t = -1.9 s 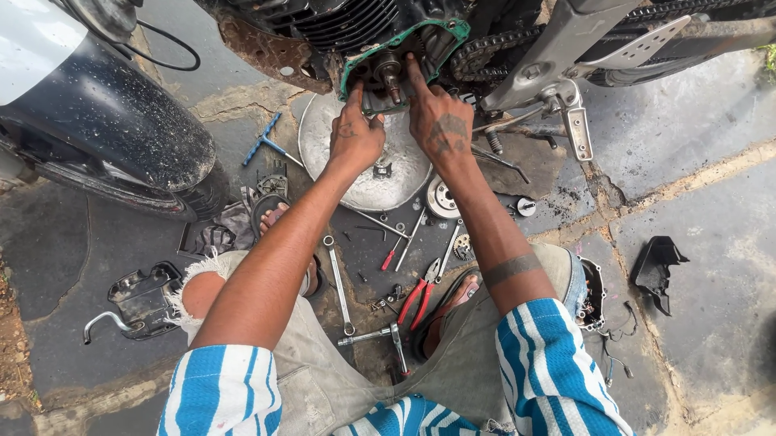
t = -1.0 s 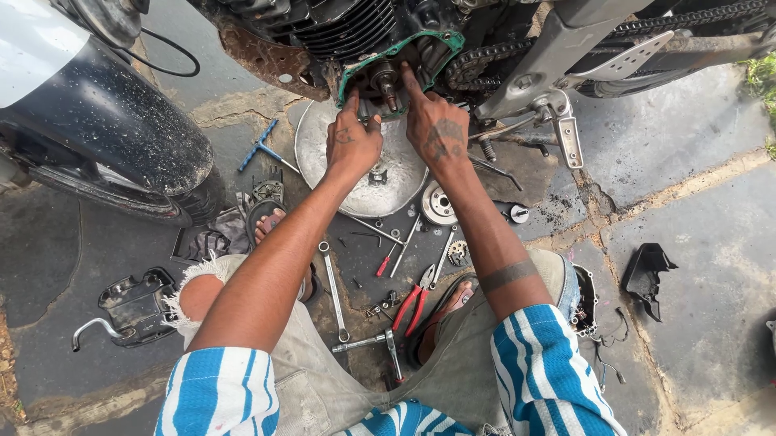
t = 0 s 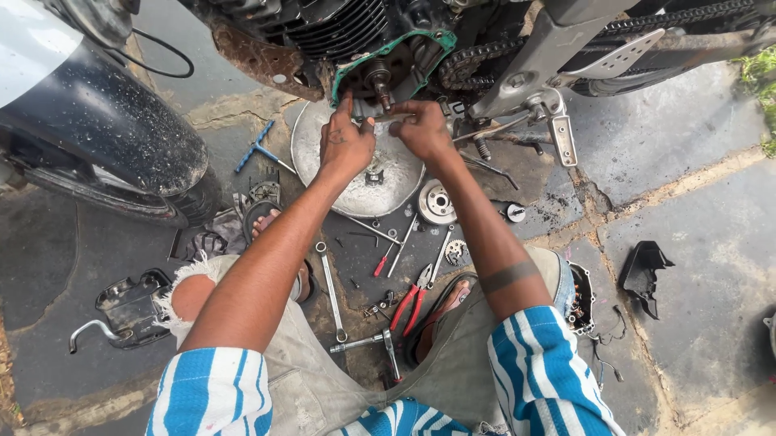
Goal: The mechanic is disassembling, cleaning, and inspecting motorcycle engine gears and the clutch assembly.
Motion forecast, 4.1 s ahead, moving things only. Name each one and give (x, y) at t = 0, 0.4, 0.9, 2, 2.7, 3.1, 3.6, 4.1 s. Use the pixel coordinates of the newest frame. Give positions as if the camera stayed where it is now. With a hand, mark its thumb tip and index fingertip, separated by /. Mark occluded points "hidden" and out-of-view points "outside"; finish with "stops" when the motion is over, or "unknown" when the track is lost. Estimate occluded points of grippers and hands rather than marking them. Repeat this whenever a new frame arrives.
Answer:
left hand: (370, 120)/(346, 89) (383, 121)/(359, 90) (377, 113)/(353, 83) (381, 127)/(357, 94) (382, 127)/(352, 94) (378, 117)/(351, 83) (384, 126)/(360, 70) (383, 125)/(355, 76)
right hand: (389, 132)/(385, 113) (412, 111)/(405, 60) (399, 110)/(394, 62) (407, 116)/(401, 73) (405, 117)/(395, 56) (400, 124)/(395, 94) (410, 114)/(398, 72) (409, 109)/(398, 54)

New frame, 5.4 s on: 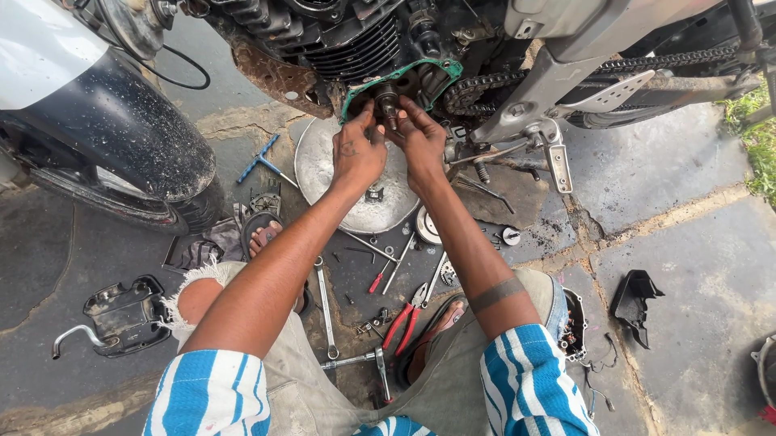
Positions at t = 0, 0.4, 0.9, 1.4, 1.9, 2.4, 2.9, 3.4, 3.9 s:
small metal bearing ring: (387, 97) (387, 96) (387, 97) (385, 99) (389, 104) (403, 121) (408, 127) (398, 142) hidden
left hand: (379, 134)/(369, 102) (384, 133)/(378, 100) (382, 130)/(376, 95) (380, 129)/(374, 101) (379, 130)/(375, 107) (374, 126)/(372, 114) (391, 141)/(394, 130) (372, 141)/(373, 130) (187, 285)/(182, 273)
right hand: (401, 117)/(394, 104) (403, 112)/(398, 100) (401, 111)/(399, 99) (400, 120)/(399, 101) (398, 110)/(399, 101) (412, 124)/(410, 114) (427, 135)/(426, 123) (419, 153)/(421, 134) (384, 268)/(378, 266)

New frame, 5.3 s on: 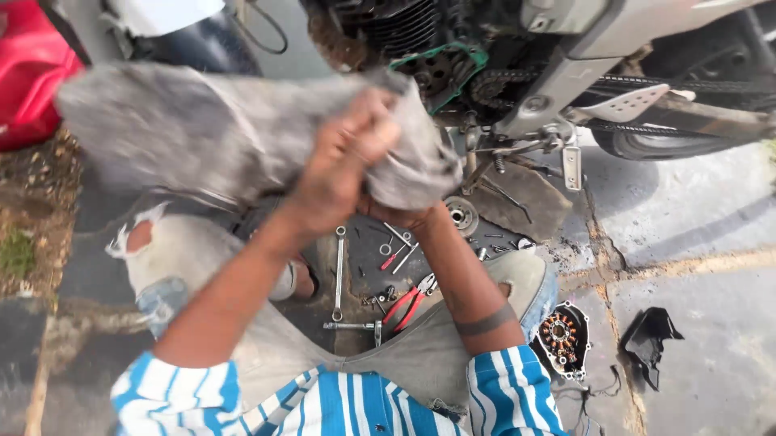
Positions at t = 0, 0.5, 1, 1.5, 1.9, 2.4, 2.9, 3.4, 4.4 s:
dirty grey rag: (267, 139) (393, 173) (421, 164) (374, 186) (248, 182) (254, 166) stops
left hand: (356, 126)/(368, 90) (369, 176)/(396, 173) (412, 198)/(422, 192) (366, 169)/(362, 171) (283, 170)/(265, 152) (480, 32)/(484, 5) (478, 22)/(492, 4) (477, 25)/(495, 10) (448, 28)/(469, 2)
right hand: (392, 155)/(341, 135) (397, 178)/(401, 165) (421, 165)/(424, 164) (392, 183)/(370, 181) (409, 155)/(405, 146) (514, 50)/(520, 38) (511, 46)/(530, 25) (512, 41)/(530, 19) (512, 46)/(518, 38)

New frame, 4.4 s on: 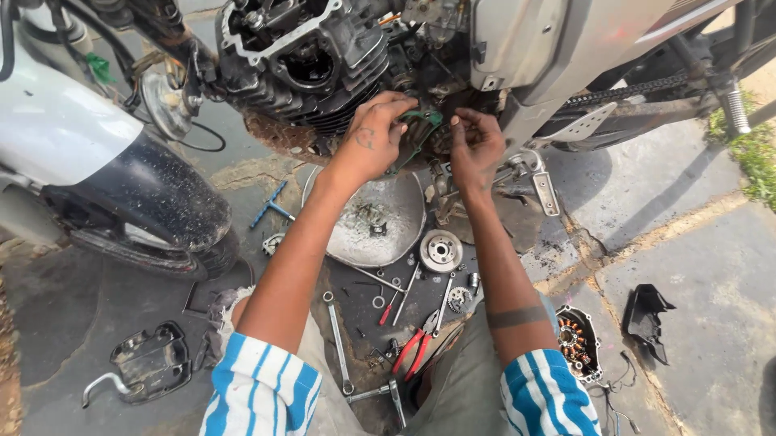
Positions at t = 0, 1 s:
left hand: (398, 123)/(411, 97) (284, 256)/(263, 225)
right hand: (455, 117)/(458, 109) (350, 220)/(348, 209)

